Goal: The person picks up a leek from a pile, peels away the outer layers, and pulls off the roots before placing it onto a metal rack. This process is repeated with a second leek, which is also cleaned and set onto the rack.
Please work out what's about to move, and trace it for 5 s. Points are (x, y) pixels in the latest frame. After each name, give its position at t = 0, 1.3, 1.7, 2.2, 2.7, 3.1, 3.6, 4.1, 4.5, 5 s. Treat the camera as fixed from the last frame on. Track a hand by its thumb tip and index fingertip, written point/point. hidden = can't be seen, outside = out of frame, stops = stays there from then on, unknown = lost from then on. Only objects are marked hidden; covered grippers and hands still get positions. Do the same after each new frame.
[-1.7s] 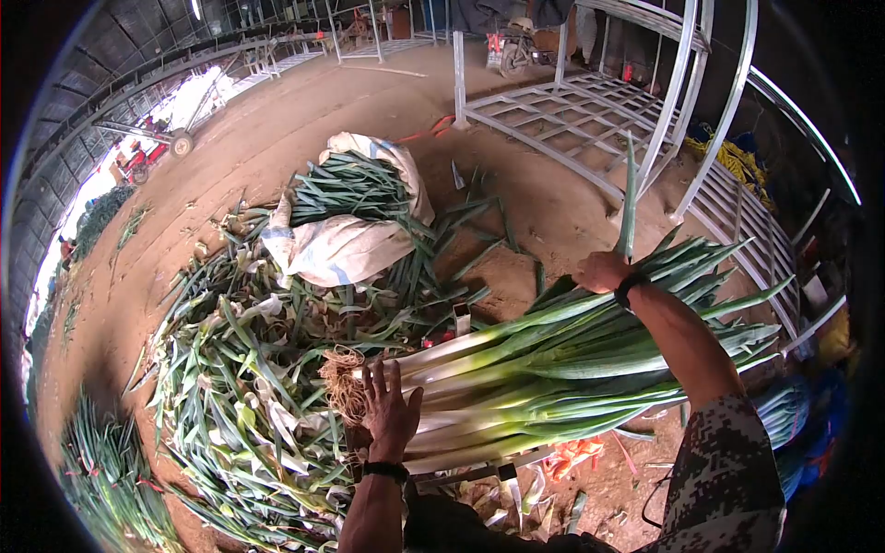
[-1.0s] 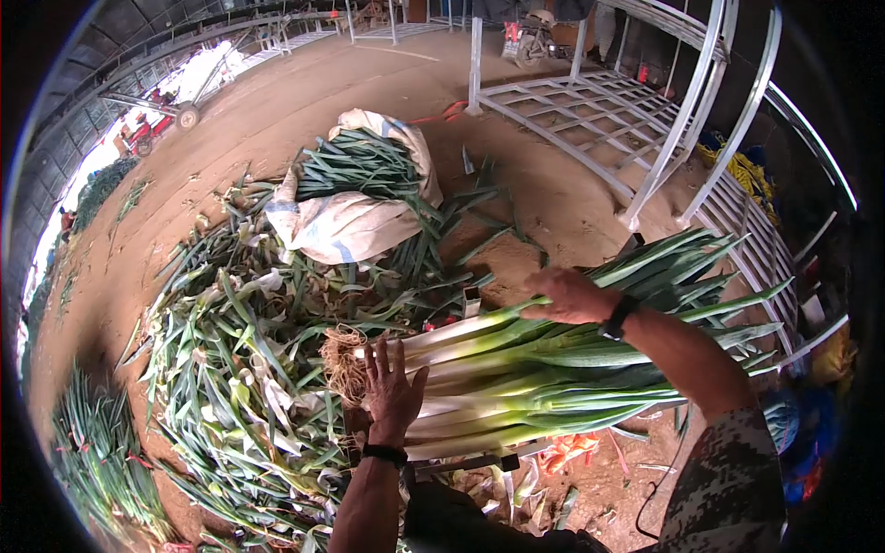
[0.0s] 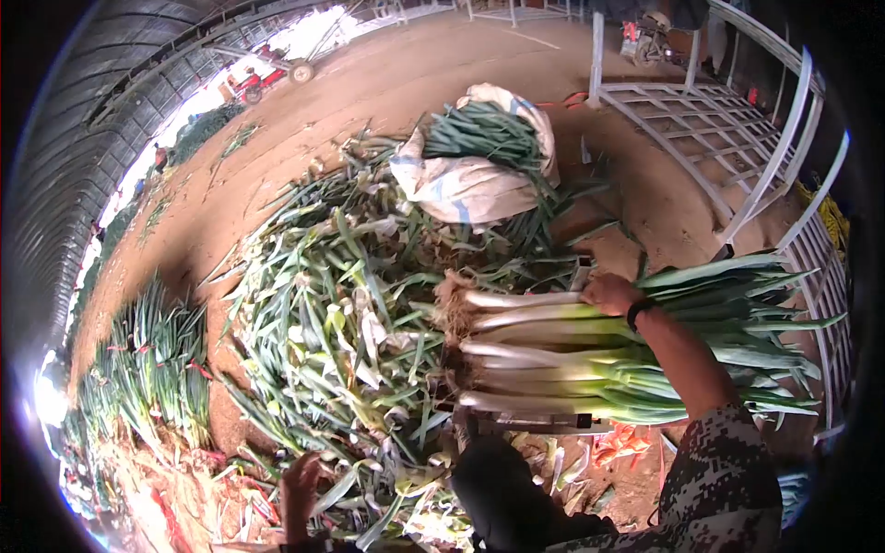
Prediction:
leek with long green leaves: hidden (269, 442) (265, 444) (254, 445) (254, 465) (249, 492) (237, 473) (217, 512) (214, 538) outside
left hand: (318, 466)/(316, 456) (326, 469)/(325, 469) (306, 457)/(313, 457) (304, 478)/(309, 468) outside (261, 538)/(257, 520) (366, 521)/(372, 527) (220, 515)/(225, 507) (198, 539)/(199, 531) outside
right hand: (581, 299)/(588, 296) (278, 494)/(286, 504) (279, 492)/(287, 502) (256, 490)/(263, 494) (243, 455)/(246, 462) (253, 499)/(260, 497) (244, 482)/(248, 481) (251, 490)/(253, 496) (287, 512)/(297, 512) (392, 514)/(392, 497)

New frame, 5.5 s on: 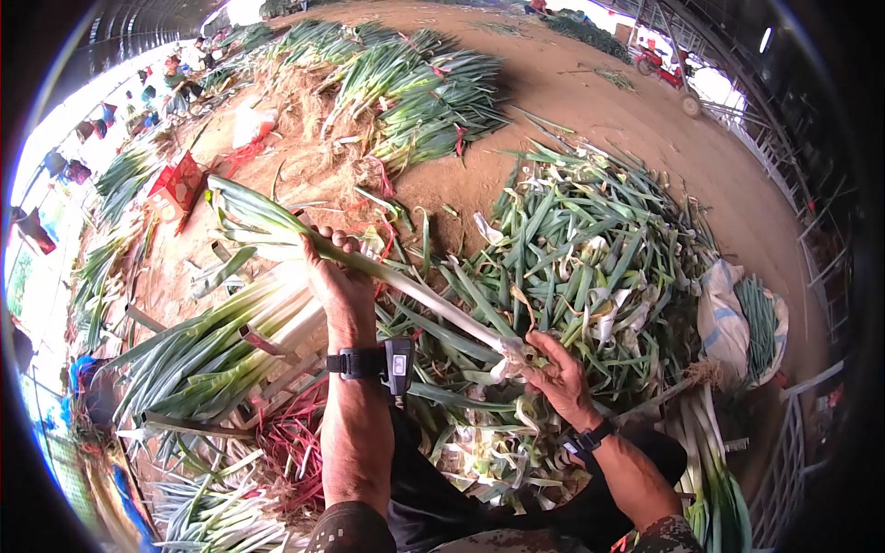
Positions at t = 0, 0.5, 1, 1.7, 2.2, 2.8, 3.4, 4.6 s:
leek with long green leaves: (348, 259) (358, 259) (364, 266) (349, 268) (327, 275) (359, 254) (369, 274) (391, 263)
left hand: (301, 233)/(315, 229) (305, 232)/(321, 227) (326, 233)/(339, 232) (293, 248)/(312, 245) (267, 245)/(283, 243) (327, 240)/(379, 226) (314, 237)/(360, 219) (373, 230)/(365, 226)
right hand: (523, 373)/(530, 340) (525, 362)/(531, 336) (551, 372)/(554, 374) (517, 376)/(520, 348) (573, 418)/(574, 415) (475, 340)/(476, 314) (567, 361)/(568, 347) (490, 374)/(494, 362)

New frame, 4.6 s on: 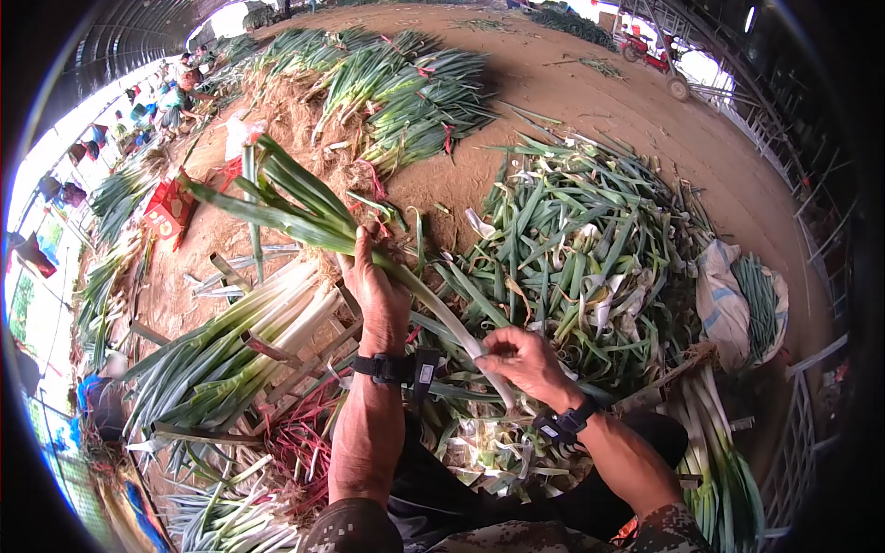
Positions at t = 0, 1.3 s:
left hand: (361, 229)/(355, 227) (338, 235)/(350, 233)
right hand: (483, 362)/(487, 350) (535, 358)/(517, 349)

